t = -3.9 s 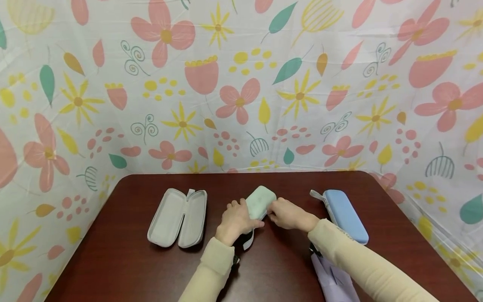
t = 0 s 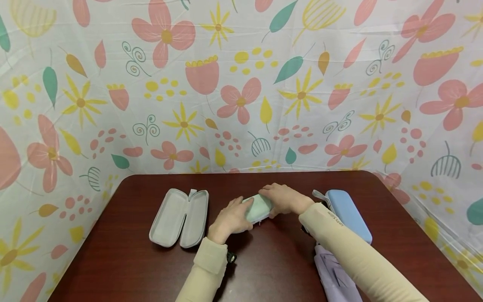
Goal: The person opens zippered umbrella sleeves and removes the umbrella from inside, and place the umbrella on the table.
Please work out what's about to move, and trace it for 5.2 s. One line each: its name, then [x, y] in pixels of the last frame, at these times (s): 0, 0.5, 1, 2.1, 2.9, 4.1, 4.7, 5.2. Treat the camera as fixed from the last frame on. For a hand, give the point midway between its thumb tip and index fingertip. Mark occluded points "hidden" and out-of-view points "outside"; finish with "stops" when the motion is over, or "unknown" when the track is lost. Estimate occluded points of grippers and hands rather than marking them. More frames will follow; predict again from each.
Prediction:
left hand: [260, 211] [249, 203] [246, 202] [256, 203] [267, 204] [270, 199] [265, 196] [264, 195]
right hand: [272, 205] [275, 212] [273, 214] [271, 214] [273, 213] [279, 214] [275, 210] [273, 207]

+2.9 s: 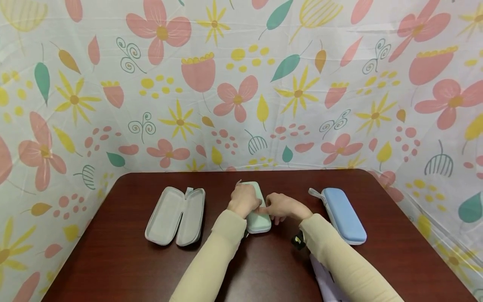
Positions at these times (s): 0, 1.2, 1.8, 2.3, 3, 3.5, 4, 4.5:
mint green zippered umbrella case: [254, 207] [253, 207] [253, 206] [252, 206] [249, 205] [243, 206] stops
left hand: [264, 202] [266, 197] [261, 194] [261, 193] [256, 189] [241, 185] [231, 189] [226, 195]

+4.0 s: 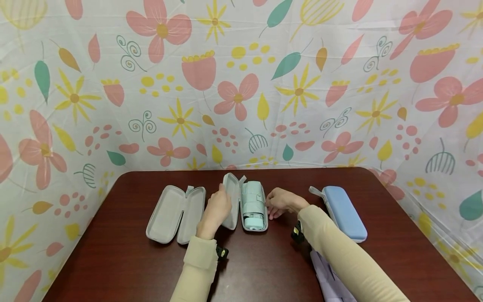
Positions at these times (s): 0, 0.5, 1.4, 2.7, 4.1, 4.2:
left hand: [232, 187] [227, 194] [228, 204] stops
right hand: [273, 207] [273, 207] [273, 206] [262, 187] [254, 193] [254, 192]

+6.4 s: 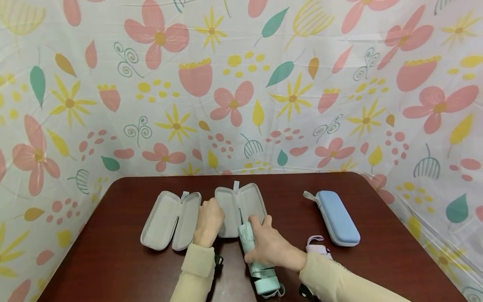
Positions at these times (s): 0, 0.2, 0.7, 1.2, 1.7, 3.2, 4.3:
mint green folded umbrella: [257, 257] [257, 261] [258, 268] stops
left hand: [225, 211] [225, 211] [225, 210] [226, 210] [227, 208] [244, 197] [317, 215]
right hand: [256, 239] [255, 243] [256, 251] [257, 251] [260, 238] [334, 204] [348, 204]

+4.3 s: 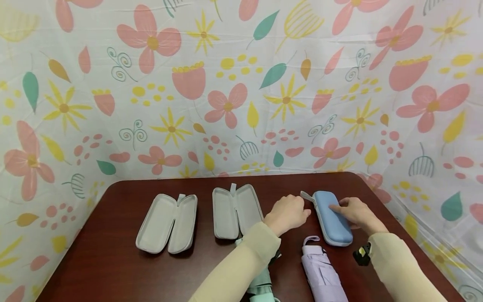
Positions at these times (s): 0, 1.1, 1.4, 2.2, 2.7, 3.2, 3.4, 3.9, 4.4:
light blue zippered umbrella case: [332, 218] [307, 211] [307, 211] [309, 208] [304, 211] stops
right hand: [343, 204] [323, 196] [322, 198] [323, 192] [329, 196] [332, 204] [331, 207] stops

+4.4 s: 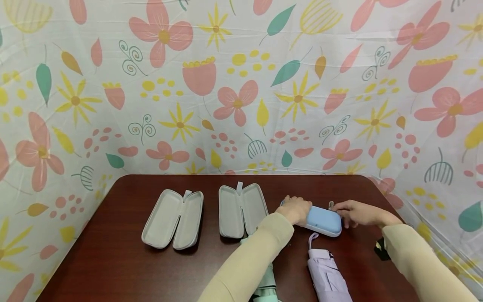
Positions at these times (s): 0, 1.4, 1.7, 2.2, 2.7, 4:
right hand: [340, 214] [341, 213] [345, 213] [347, 219] [344, 222] [331, 221]

